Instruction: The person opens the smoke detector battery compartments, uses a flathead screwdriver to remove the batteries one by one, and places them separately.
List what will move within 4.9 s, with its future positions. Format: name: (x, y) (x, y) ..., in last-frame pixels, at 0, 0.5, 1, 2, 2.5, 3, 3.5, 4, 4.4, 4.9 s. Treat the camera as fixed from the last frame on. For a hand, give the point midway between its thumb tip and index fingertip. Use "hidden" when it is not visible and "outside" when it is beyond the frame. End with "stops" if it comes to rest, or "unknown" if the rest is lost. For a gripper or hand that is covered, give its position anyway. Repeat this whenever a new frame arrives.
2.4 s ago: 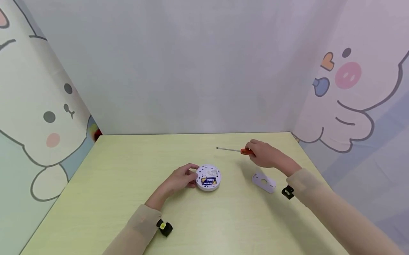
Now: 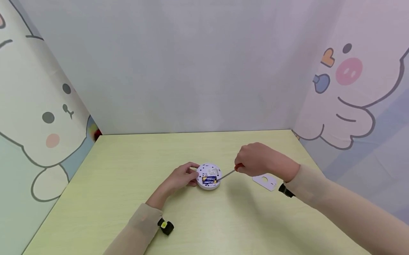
orange-handled screwdriver: (236, 169) (234, 169) (236, 170) (242, 174) (243, 176) stops
right hand: (242, 173) (240, 171) (241, 173) (247, 179) (248, 181) (247, 184) stops

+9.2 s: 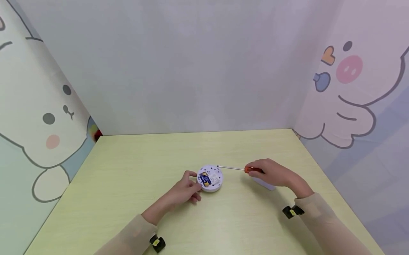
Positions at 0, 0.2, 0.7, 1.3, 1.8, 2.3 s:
left hand: (199, 183) (199, 182) (198, 180) (200, 174) (202, 170) (199, 169)

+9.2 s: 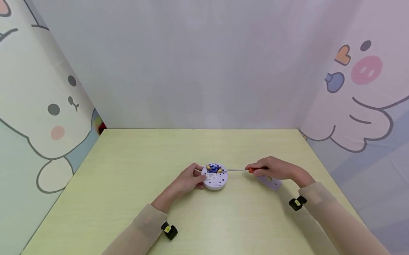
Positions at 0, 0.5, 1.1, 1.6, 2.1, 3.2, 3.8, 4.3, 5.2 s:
orange-handled screwdriver: (249, 171) (251, 170) (253, 168) (264, 164) (270, 158) (261, 158) stops
right hand: (252, 173) (254, 173) (257, 172) (270, 169) (276, 164) (265, 160) (263, 160) (257, 153) (230, 166)

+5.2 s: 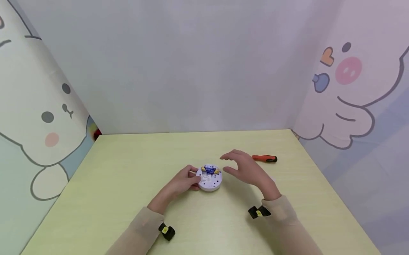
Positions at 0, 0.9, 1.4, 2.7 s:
right hand: (223, 166) (212, 175) stops

